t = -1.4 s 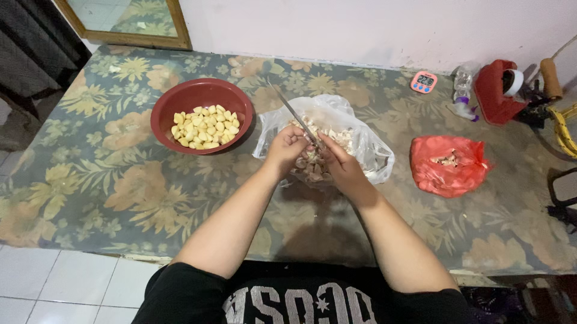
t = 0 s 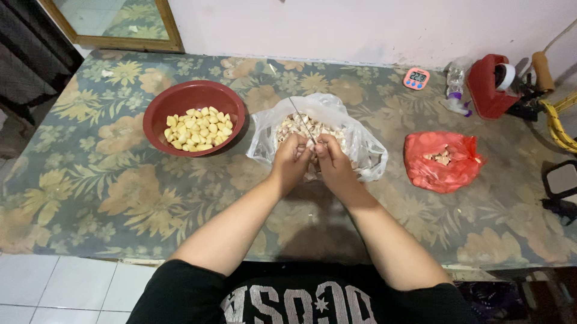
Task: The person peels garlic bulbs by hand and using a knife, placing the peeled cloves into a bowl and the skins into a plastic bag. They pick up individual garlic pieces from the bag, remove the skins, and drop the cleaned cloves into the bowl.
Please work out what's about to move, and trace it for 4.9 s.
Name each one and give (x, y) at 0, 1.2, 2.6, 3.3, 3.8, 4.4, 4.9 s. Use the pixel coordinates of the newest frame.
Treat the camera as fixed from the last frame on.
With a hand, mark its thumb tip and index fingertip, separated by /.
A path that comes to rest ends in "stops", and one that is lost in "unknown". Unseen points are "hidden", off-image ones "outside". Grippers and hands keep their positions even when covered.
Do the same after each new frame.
long kitchen knife: (302, 121) (321, 117) (308, 119) (311, 117) (319, 114) (310, 117) (309, 117)
right hand: (318, 147)/(317, 141) (337, 132)/(335, 166) (329, 140)/(319, 141) (333, 137)/(318, 139) (336, 135)/(323, 137) (327, 142)/(318, 134) (327, 142)/(314, 140)

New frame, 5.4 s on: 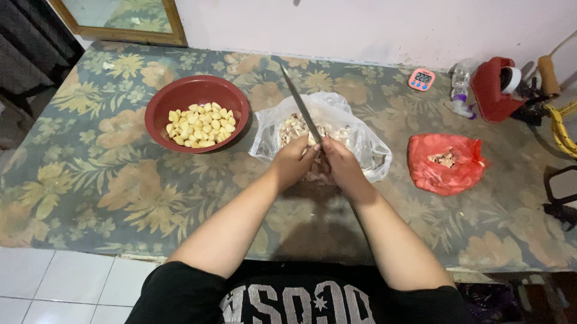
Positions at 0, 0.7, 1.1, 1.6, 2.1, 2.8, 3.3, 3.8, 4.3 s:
long kitchen knife: (307, 119) (307, 119) (323, 112) (321, 118) (318, 116) (300, 124) (299, 124) (315, 114) (317, 115)
garlic clove: (313, 140) (310, 143) (276, 126) (198, 112) hidden hidden hidden hidden hidden
garlic clove: hidden hidden hidden hidden (289, 126) (309, 141) (308, 142) (314, 142) (314, 139)
left hand: (316, 148)/(315, 142) (314, 150)/(313, 149) (280, 129)/(282, 126) (194, 98)/(202, 99) (289, 127)/(289, 117) (308, 140)/(312, 139) (306, 141)/(306, 139) (313, 144)/(314, 138) (311, 136)/(310, 152)
right hand: (328, 143)/(316, 150) (327, 145)/(322, 139) (338, 137)/(331, 130) (332, 142)/(330, 133) (337, 140)/(327, 134) (323, 154)/(317, 137) (320, 151)/(318, 137) (332, 140)/(320, 144) (330, 144)/(324, 141)

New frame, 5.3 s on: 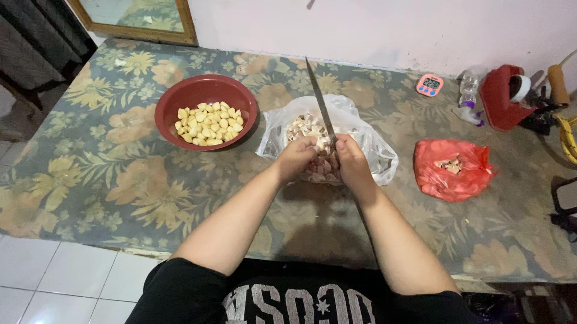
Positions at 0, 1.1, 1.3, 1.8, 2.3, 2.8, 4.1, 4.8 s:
long kitchen knife: (325, 115) (312, 118) (311, 121) (319, 118) (318, 118) (320, 117) (381, 140) (349, 116)
garlic clove: (320, 143) (316, 140) (315, 140) (318, 139) (317, 139) (220, 109) hidden hidden
garlic clove: hidden hidden hidden hidden hidden hidden (375, 157) (339, 151)
left hand: (319, 149)/(324, 152) (314, 143)/(321, 139) (320, 147)/(322, 142) (311, 141)/(319, 139) (310, 142)/(313, 129) (225, 101)/(224, 96) (311, 138)/(310, 136) (331, 153)/(333, 152)
right hand: (338, 140)/(327, 137) (331, 147)/(321, 141) (330, 147)/(319, 139) (336, 144)/(322, 141) (335, 145)/(331, 137) (338, 143)/(330, 140) (375, 161)/(382, 161) (339, 156)/(344, 154)

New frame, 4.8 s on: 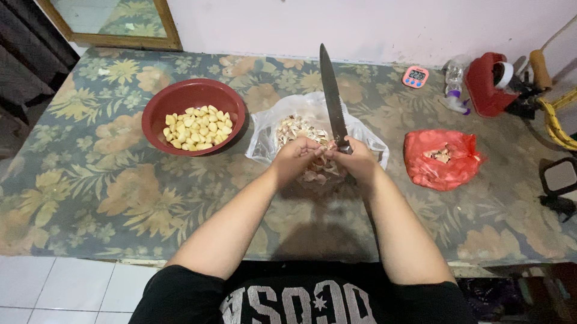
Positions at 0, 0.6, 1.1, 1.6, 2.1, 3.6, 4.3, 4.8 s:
long kitchen knife: (335, 112) (335, 111) (346, 106) (359, 132) (301, 126) (323, 113) (297, 118) (303, 132)
garlic clove: (328, 148) (324, 146) (320, 143) (298, 138) (304, 139) (312, 138) (301, 144) (300, 139)
left hand: (320, 151)/(322, 150) (319, 149)/(319, 146) (316, 145)/(320, 136) (303, 136)/(307, 124) (304, 140)/(309, 134) (305, 142)/(305, 130) (299, 136)/(303, 144) (302, 136)/(301, 137)
right hand: (328, 153)/(333, 151) (326, 149)/(326, 148) (333, 146)/(329, 145) (356, 149)/(364, 148) (324, 150)/(319, 136) (337, 128)/(329, 156) (319, 144)/(310, 143) (317, 147)/(318, 129)

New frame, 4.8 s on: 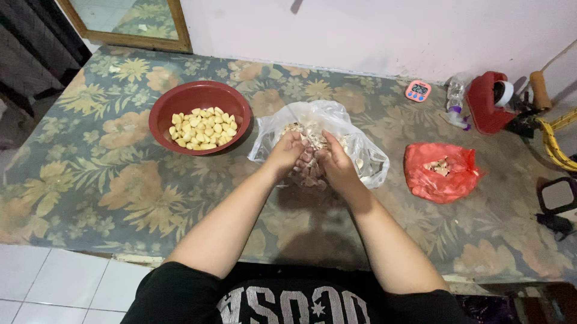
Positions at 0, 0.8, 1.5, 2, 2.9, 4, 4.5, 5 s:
long kitchen knife: (308, 138) (300, 125) (303, 121) (315, 122) (322, 120) (320, 129) (374, 114) (353, 140)
garlic clove: (305, 144) (305, 143) (309, 143) (308, 139) (311, 145) (265, 114) (208, 110) hidden
left hand: (307, 141)/(305, 142) (305, 142)/(305, 138) (309, 145)/(307, 139) (303, 144)/(304, 132) (310, 150)/(306, 134) (269, 116)/(264, 111) (216, 97)/(208, 95) (301, 139)/(298, 135)
right hand: (321, 153)/(323, 135) (322, 153)/(317, 144) (324, 149)/(314, 143) (330, 143)/(319, 139) (337, 140)/(325, 158) (337, 143)/(334, 162) (368, 143)/(372, 148) (360, 165)/(368, 162)

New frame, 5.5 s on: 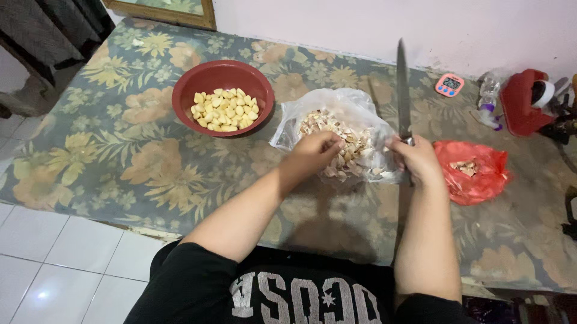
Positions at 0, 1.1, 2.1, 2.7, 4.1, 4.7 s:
long kitchen knife: (404, 110) (345, 127) (332, 116) (337, 118) (331, 112) (335, 112)
garlic clove: (389, 142) (334, 131) (338, 139) (336, 137) stops
left hand: (342, 146)/(339, 145) (333, 131)/(341, 130) (337, 140)/(336, 139) (334, 136)/(333, 130) (332, 136)/(336, 125) (333, 136)/(335, 125)
right hand: (388, 143)/(392, 145) (359, 144)/(351, 130) (349, 147)/(347, 135) (354, 140)/(342, 136) (349, 143)/(339, 133) (353, 141)/(341, 133)

